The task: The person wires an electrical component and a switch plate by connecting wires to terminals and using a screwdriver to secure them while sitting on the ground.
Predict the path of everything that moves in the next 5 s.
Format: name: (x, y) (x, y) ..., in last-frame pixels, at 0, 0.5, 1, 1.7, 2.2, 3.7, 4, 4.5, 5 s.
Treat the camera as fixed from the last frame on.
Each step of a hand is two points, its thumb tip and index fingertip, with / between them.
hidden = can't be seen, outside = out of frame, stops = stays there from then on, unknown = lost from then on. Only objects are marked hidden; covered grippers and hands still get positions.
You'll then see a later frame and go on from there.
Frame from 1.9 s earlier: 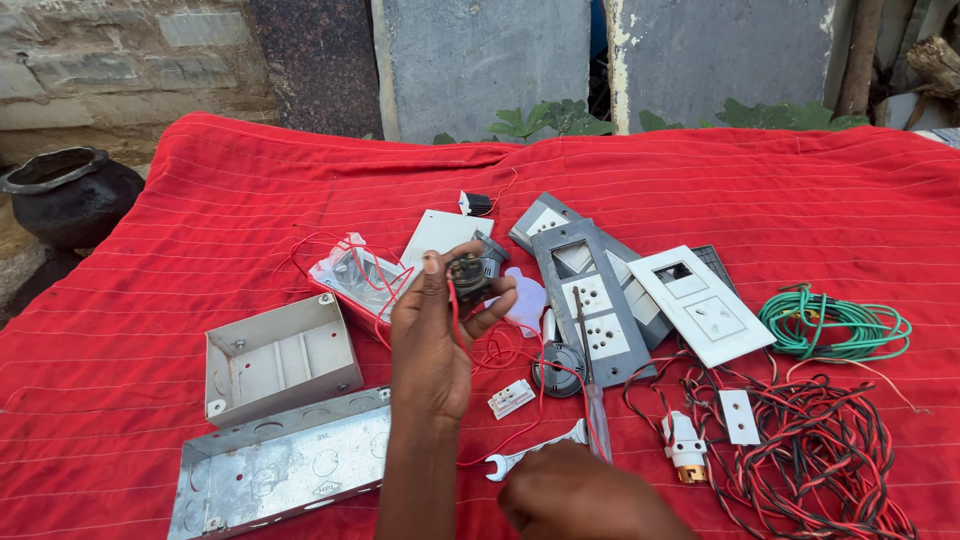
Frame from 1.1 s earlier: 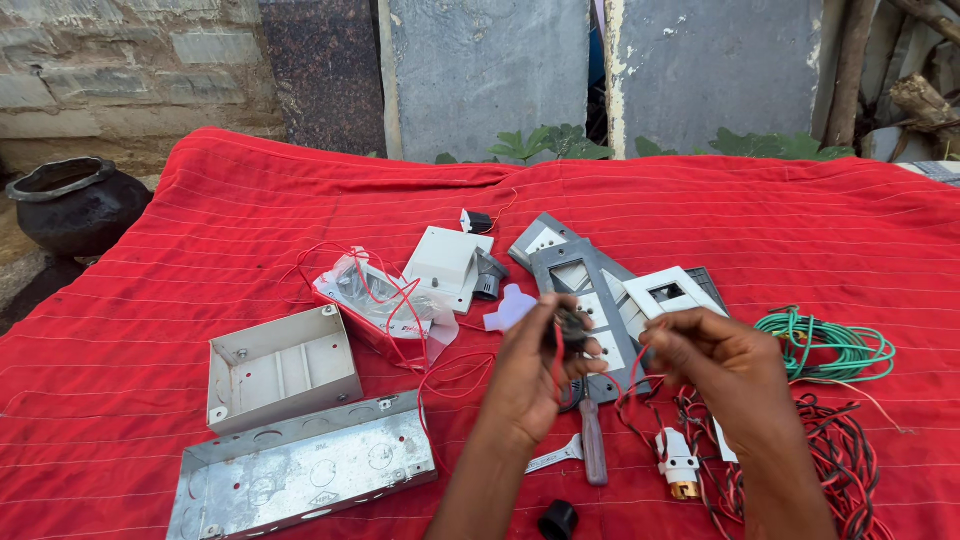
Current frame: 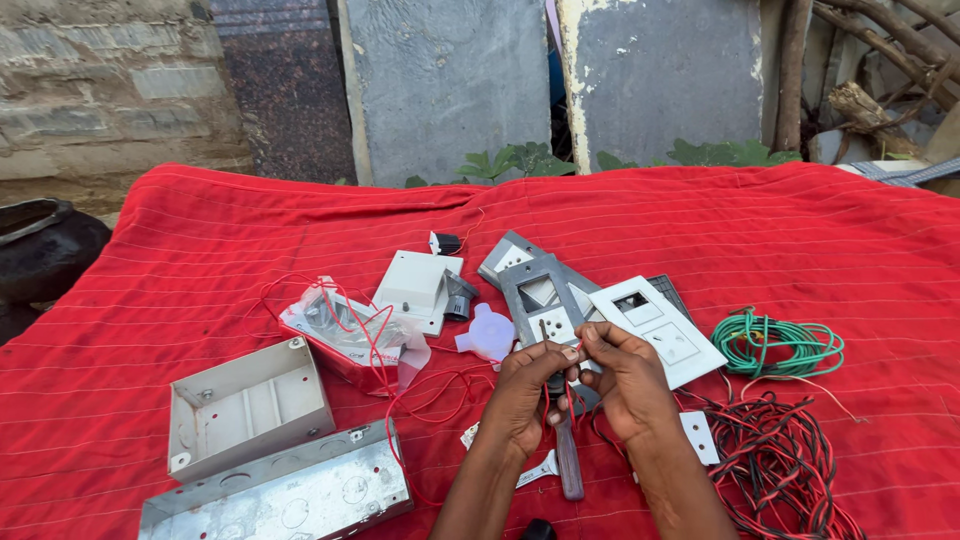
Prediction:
black bulb holder: (555, 382) (557, 392) (563, 403) (559, 402) (547, 396) (545, 396) (547, 401) (542, 375) (542, 369)
thin red wire: (573, 405) (572, 411) (571, 423) (568, 422) (557, 415) (555, 417) (556, 421) (560, 386) (572, 342)
left hand: (568, 351)/(571, 360) (577, 362)/(584, 372) (585, 377)/(580, 394) (581, 375)/(577, 391) (566, 368)/(566, 383) (566, 370)/(566, 386) (570, 374)/(570, 389) (551, 337)/(557, 350) (546, 332)/(556, 337)
right hand: (590, 329)/(579, 333) (607, 348)/(587, 330) (611, 369)/(599, 364) (601, 356)/(620, 378) (612, 355)/(592, 356) (608, 357)/(594, 348) (597, 369)/(598, 359) (569, 355)/(562, 341) (579, 349)/(566, 326)

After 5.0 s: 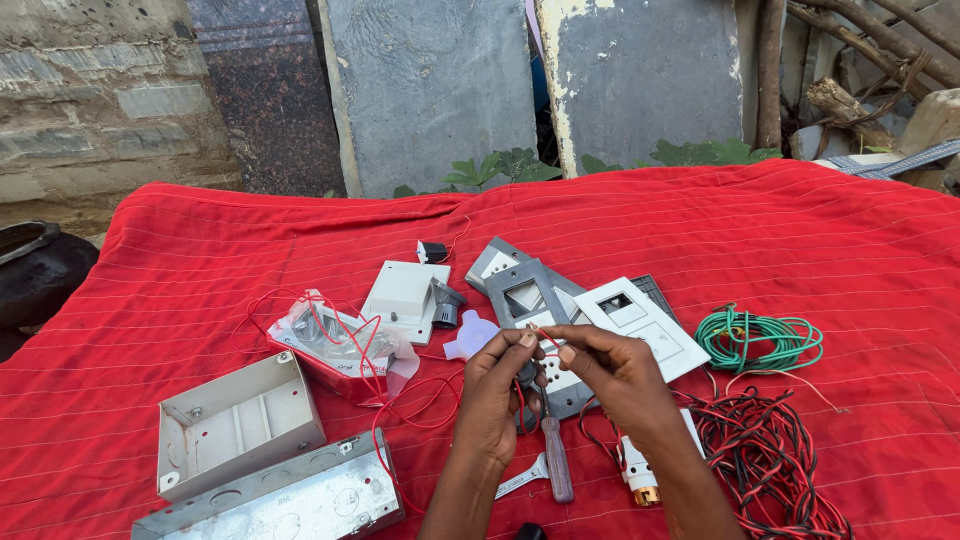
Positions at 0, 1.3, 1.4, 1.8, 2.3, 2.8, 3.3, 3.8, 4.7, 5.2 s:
black bulb holder: (526, 374) (522, 376) (522, 365) (510, 366) (518, 370) (524, 370) (523, 370) (517, 372) (529, 396) (524, 389)
thin red wire: (555, 345) (547, 352) (545, 351) (536, 370) (539, 371) (538, 366) (534, 367) (533, 369) (561, 358) (549, 354)
left hand: (528, 337)/(539, 341) (532, 341)/(539, 352) (506, 327)/(535, 330) (462, 320)/(518, 346) (471, 321)/(523, 348) (487, 325)/(522, 350) (494, 323)/(518, 349) (487, 323)/(518, 346) (546, 351)/(549, 357) (530, 343)/(537, 350)
right hand: (562, 352)/(549, 330) (552, 355)/(554, 343) (552, 356)/(553, 343) (542, 378)/(535, 362) (547, 377)/(542, 363) (544, 370)/(542, 364) (537, 378)/(535, 361) (539, 380)/(532, 363) (568, 366)/(564, 352) (559, 367)/(558, 349)

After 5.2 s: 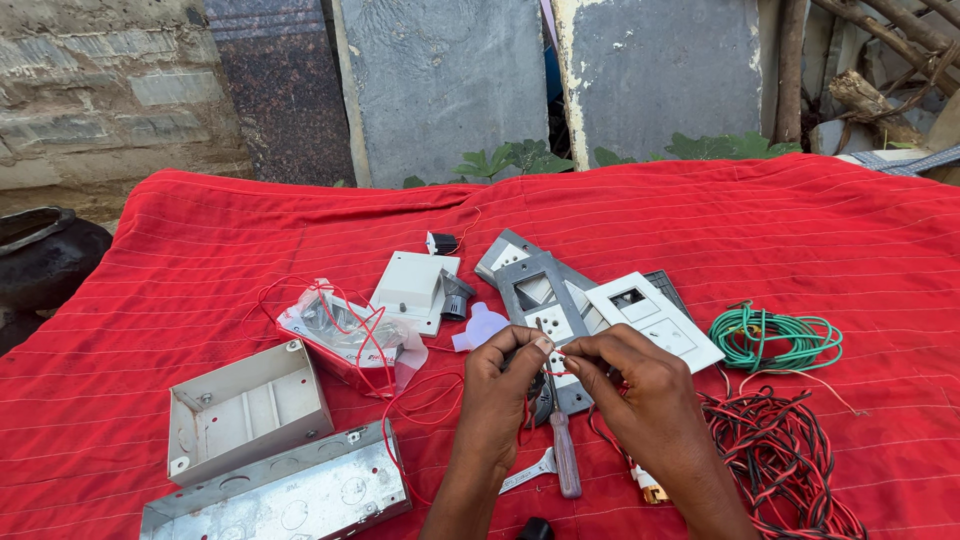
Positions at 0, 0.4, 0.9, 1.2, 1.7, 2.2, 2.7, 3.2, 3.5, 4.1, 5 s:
black bulb holder: (535, 386) (527, 359) (538, 370) (538, 369) (541, 371) (542, 370) (536, 372) (558, 379) (561, 382) (546, 376) (548, 381)
thin red wire: (561, 351) (568, 359) (562, 365) (561, 366) (560, 368) (556, 370) (551, 370) (582, 409) (585, 411) (569, 392) (574, 420)
left hand: (542, 340)/(549, 347) (485, 312)/(538, 336) (493, 319)/(538, 346) (499, 319)/(538, 350) (509, 321)/(537, 354) (524, 325)/(535, 353) (515, 331)/(529, 348) (540, 334)/(552, 357) (549, 334)/(555, 366) (521, 328)/(544, 350) (513, 325)/(561, 366)
right hand: (571, 364)/(571, 346) (578, 373)/(573, 354) (572, 376)/(568, 357) (574, 378)/(570, 361) (560, 374)/(570, 363) (561, 378)/(561, 363) (554, 376)/(548, 365) (578, 369)/(576, 364) (580, 374)/(579, 360) (567, 395)/(567, 385) (593, 381)/(586, 359)

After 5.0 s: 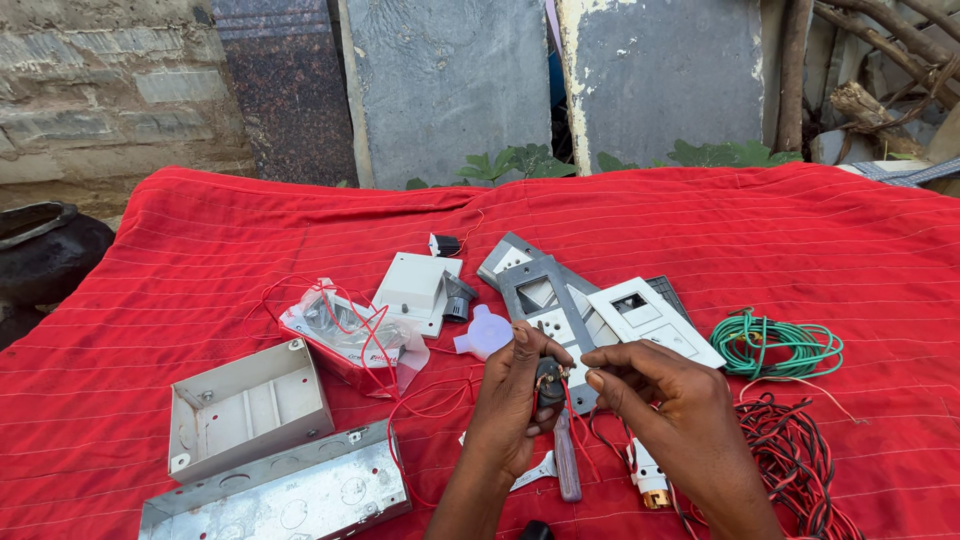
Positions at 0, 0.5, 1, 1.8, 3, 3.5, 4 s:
black bulb holder: (549, 381) (554, 382) (552, 386) (530, 368) (524, 442) stops
thin red wire: (574, 420) (575, 414) (573, 414) (550, 420) (558, 439) (547, 492) (543, 465)
left hand: (515, 326)/(562, 367) (528, 329)/(563, 367) (532, 332)/(560, 364) (504, 326)/(547, 353) (510, 443)/(518, 414) (517, 446)/(520, 415) (522, 449)/(520, 417)
right hand: (594, 381)/(587, 360) (584, 390)/(576, 363) (582, 378)/(578, 363) (546, 378)/(557, 363) (569, 443)/(562, 424) (551, 456)/(549, 439) (550, 449)/(562, 448)

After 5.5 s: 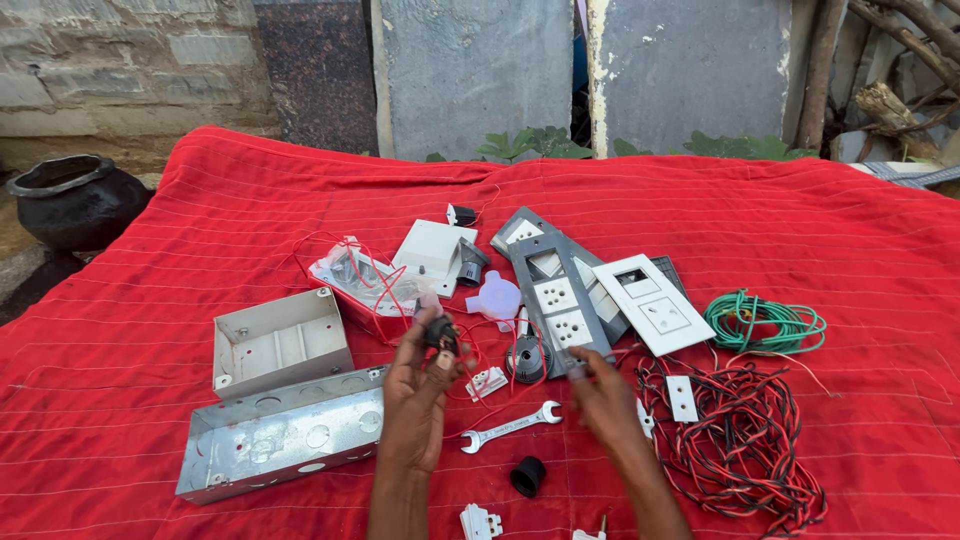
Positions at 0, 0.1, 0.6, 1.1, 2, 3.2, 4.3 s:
black bulb holder: (441, 334) (451, 341) (462, 339) (457, 338) (459, 345) (467, 340) (469, 342)
thin red wire: (485, 368) (507, 375) stops
screwdriver with translucent handle: (579, 375) (603, 373) (590, 395) (594, 406) (577, 424) (592, 420) (594, 412)
left hand: (450, 355)/(431, 311) (459, 356)/(448, 316) (471, 361)/(457, 312) (466, 353)/(456, 308) (464, 357)/(465, 319) (474, 355)/(468, 312) (477, 356)/(473, 313)
right hand: (571, 373)/(575, 348) (584, 368)/(579, 342) (583, 408)/(559, 354) (566, 413)/(536, 358) (568, 429)/(533, 368) (554, 405)/(540, 367) (560, 402)/(547, 370)

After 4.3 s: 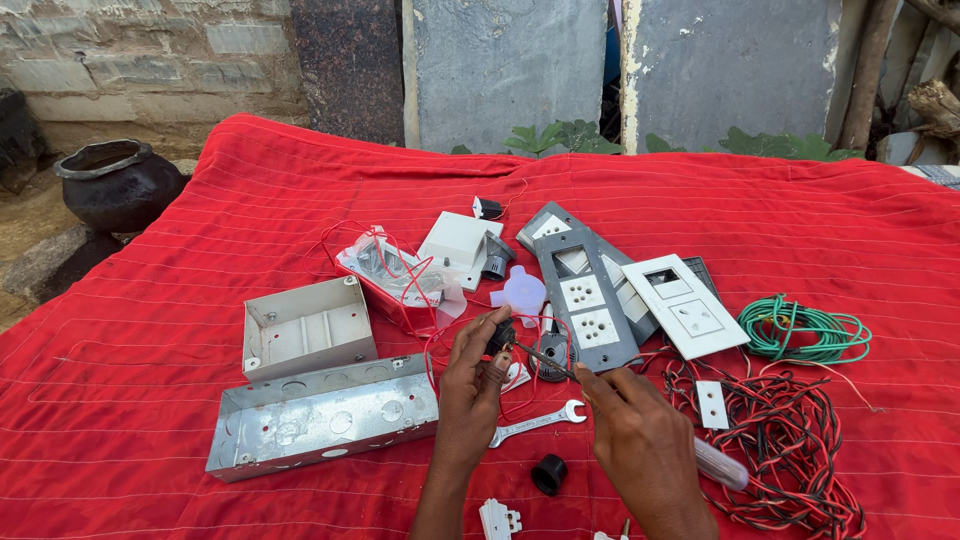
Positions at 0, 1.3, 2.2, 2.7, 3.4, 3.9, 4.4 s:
black bulb holder: (501, 337) (544, 353) (564, 365) (536, 343) (556, 355) (568, 364) (574, 367)
thin red wire: (535, 368) (581, 348) (582, 349) (570, 357) (598, 337) (605, 333) (603, 329)
screwdriver with translucent handle: (630, 415) (623, 442) (627, 462) (630, 458) hidden hidden (625, 466)
left hand: (509, 352)/(506, 308) (547, 367)/(542, 328) (557, 374)/(569, 347) (524, 353)/(530, 317) (544, 367)/(543, 330) (567, 385)/(561, 338) (582, 384)/(560, 359)
right hand: (594, 403)/(581, 370) (608, 372)/(613, 358) (589, 377)/(590, 372) (585, 385)/(583, 362) (566, 400)/(577, 377) (588, 399)/(596, 388) (596, 391)/(599, 375)

